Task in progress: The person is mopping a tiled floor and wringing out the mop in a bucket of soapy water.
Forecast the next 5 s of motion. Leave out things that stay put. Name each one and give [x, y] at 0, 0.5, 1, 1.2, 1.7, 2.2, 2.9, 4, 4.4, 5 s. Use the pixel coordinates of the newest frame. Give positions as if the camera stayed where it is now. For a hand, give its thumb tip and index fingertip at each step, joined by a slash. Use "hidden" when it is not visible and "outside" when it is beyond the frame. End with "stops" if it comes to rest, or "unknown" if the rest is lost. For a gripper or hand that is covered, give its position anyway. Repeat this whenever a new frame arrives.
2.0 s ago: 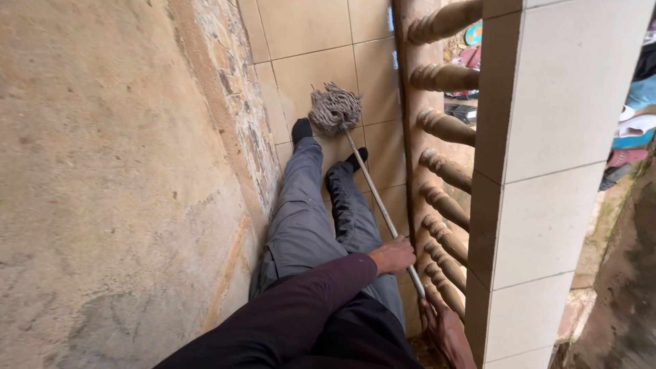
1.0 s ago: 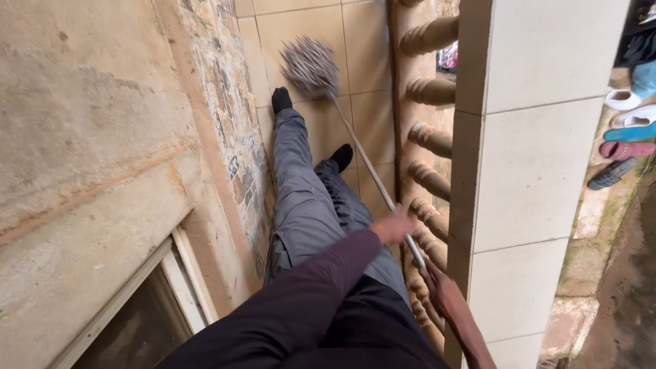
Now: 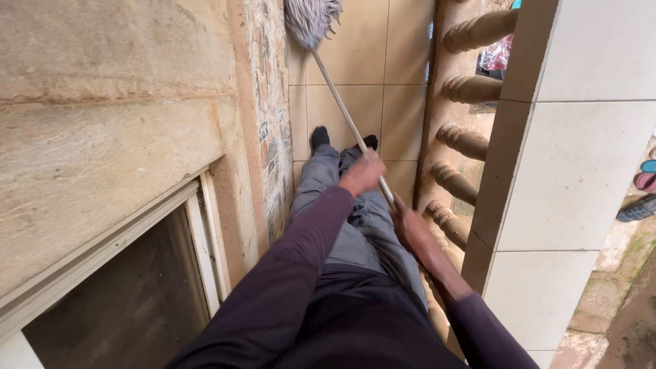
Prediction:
string mop with metal handle: [341, 105] [329, 184] [329, 142] [374, 158] [366, 191] [366, 183] [412, 237] [382, 253] [398, 244] [415, 222]
left hand: [378, 178]/[374, 176] [376, 239]/[378, 237] [357, 201]/[355, 200] [391, 230]/[395, 230] [374, 246]/[379, 243] [403, 228]/[405, 228] [440, 271]/[437, 267] [423, 273]/[421, 266] [449, 276]/[446, 269] [440, 251]/[444, 247]
right hand: [392, 209]/[396, 193] [401, 278]/[400, 261] [369, 243]/[372, 228] [401, 278]/[404, 261] [378, 289]/[383, 272] [425, 281]/[422, 261] [461, 323]/[464, 310] [448, 328]/[440, 304] [487, 333]/[481, 306] [453, 311]/[456, 301]

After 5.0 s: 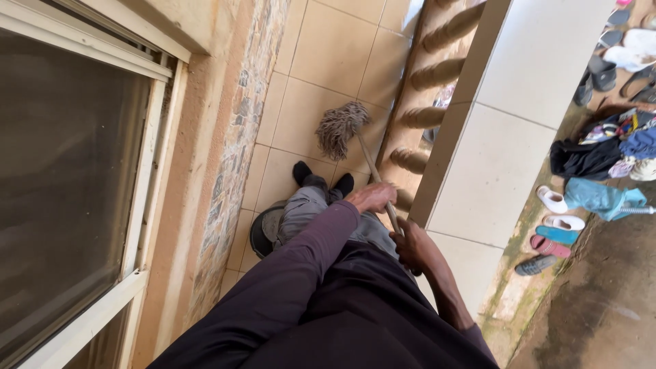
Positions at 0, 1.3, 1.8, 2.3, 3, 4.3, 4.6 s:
string mop with metal handle: [370, 164] outside [312, 200] [301, 327] [302, 313] [280, 238] [282, 231]
left hand: [383, 208]/[387, 205] outside [328, 212]/[290, 216] [344, 360]/[335, 330] outside/[347, 340] [297, 255]/[297, 245] [295, 248]/[295, 240]
right hand: [390, 231]/[393, 228] [360, 31]/outside [320, 183]/[308, 185] [306, 329]/[292, 327] [306, 316]/[296, 314] [285, 235]/[280, 238] [284, 231]/[281, 236]

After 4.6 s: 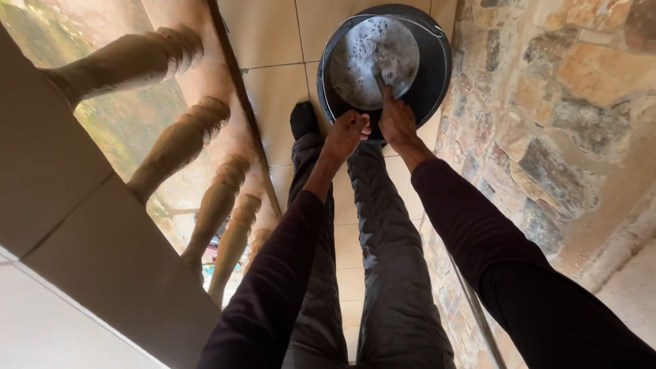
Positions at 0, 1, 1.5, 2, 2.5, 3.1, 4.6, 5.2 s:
string mop with metal handle: [392, 108] [392, 172] [383, 187] [376, 198] [381, 188] [381, 205] [372, 206] [390, 215]
left hand: [367, 115]/[368, 123] [364, 71]/[385, 72] [378, 84]/[397, 91] [360, 99]/[386, 111] [398, 98]/[384, 107] [372, 109]/[399, 124] [382, 111]/[386, 121] [374, 133]/[407, 140]
right hand: [388, 110]/[388, 90] [403, 164]/[377, 158] [418, 135]/[372, 121] [392, 55]/[385, 48] [381, 48]/[383, 39] [414, 59]/[371, 40] [387, 40]/[372, 56] [391, 79]/[386, 58]

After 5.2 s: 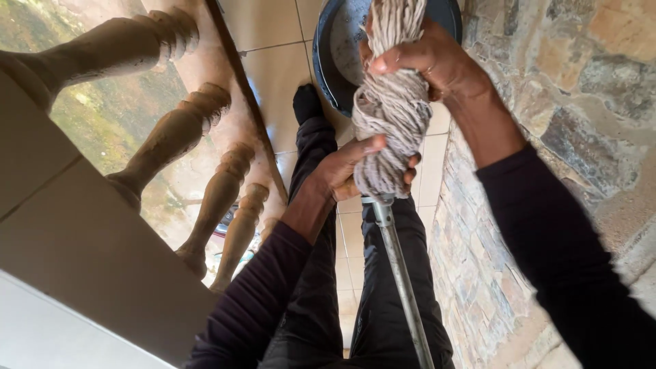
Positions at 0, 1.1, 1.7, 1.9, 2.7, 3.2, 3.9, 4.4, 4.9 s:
string mop with metal handle: [387, 231] [388, 201] [389, 181] [394, 192] outside outside outside outside outside
left hand: [364, 131]/[408, 138] [392, 87]/[368, 91] [399, 76]/[403, 69] [400, 100]/[409, 121] outside outside outside outside outside
right hand: [384, 62]/[378, 36] [371, 32]/[379, 4] [377, 150]/[403, 121] [386, 209]/[403, 178] outside outside outside outside outside

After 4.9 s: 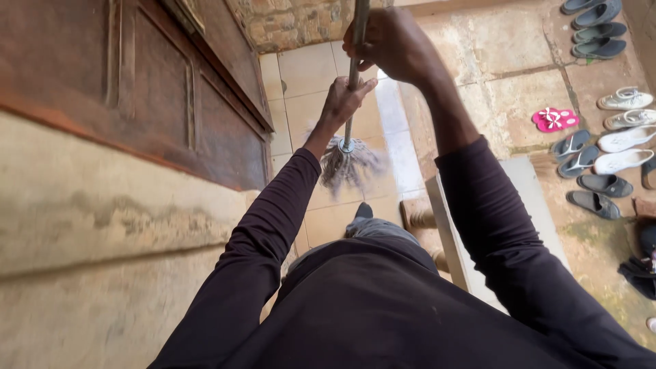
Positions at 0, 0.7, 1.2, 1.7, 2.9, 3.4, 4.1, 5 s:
string mop with metal handle: [354, 82] outside outside outside [327, 15] [354, 55] outside outside
left hand: [374, 81]/[359, 99] [358, 15]/outside outside outside [334, 63]/[339, 63] [345, 104]/[352, 102] [341, 29]/[344, 25] [327, 34]/[333, 38]
right hand: [350, 48]/[347, 35] outside outside outside [327, 35]/[329, 40] [342, 77]/[350, 84] [341, 4]/[340, 12] outside

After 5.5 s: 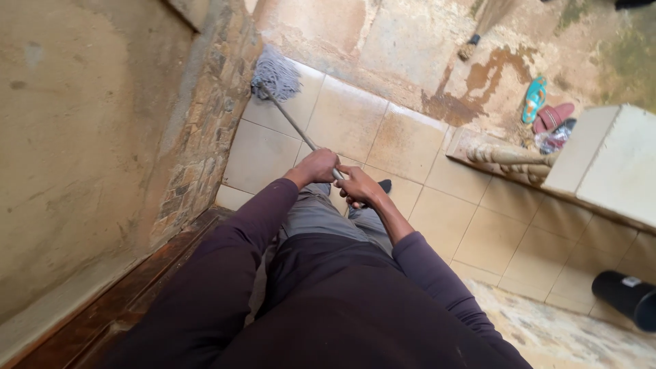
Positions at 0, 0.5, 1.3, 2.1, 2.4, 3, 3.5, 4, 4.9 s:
string mop with metal handle: [298, 130] [416, 179] [446, 178] [505, 206] [480, 203] [341, 159] [479, 222] [500, 217] [334, 170]
left hand: [337, 182]/[332, 173] [438, 253]/[436, 251] [455, 235]/[452, 222] [498, 265]/[493, 257] [477, 259]/[478, 249] [374, 196]/[372, 194] [484, 281]/[484, 279] [518, 270]/[511, 259] [403, 201]/[393, 202]
right hand: [339, 182]/[333, 166] [460, 268]/[458, 252] [482, 243]/[472, 231] [505, 272]/[504, 264] [498, 265]/[498, 267] [398, 211]/[388, 194] [501, 296]/[496, 285] [531, 278]/[531, 276] [415, 218]/[407, 205]

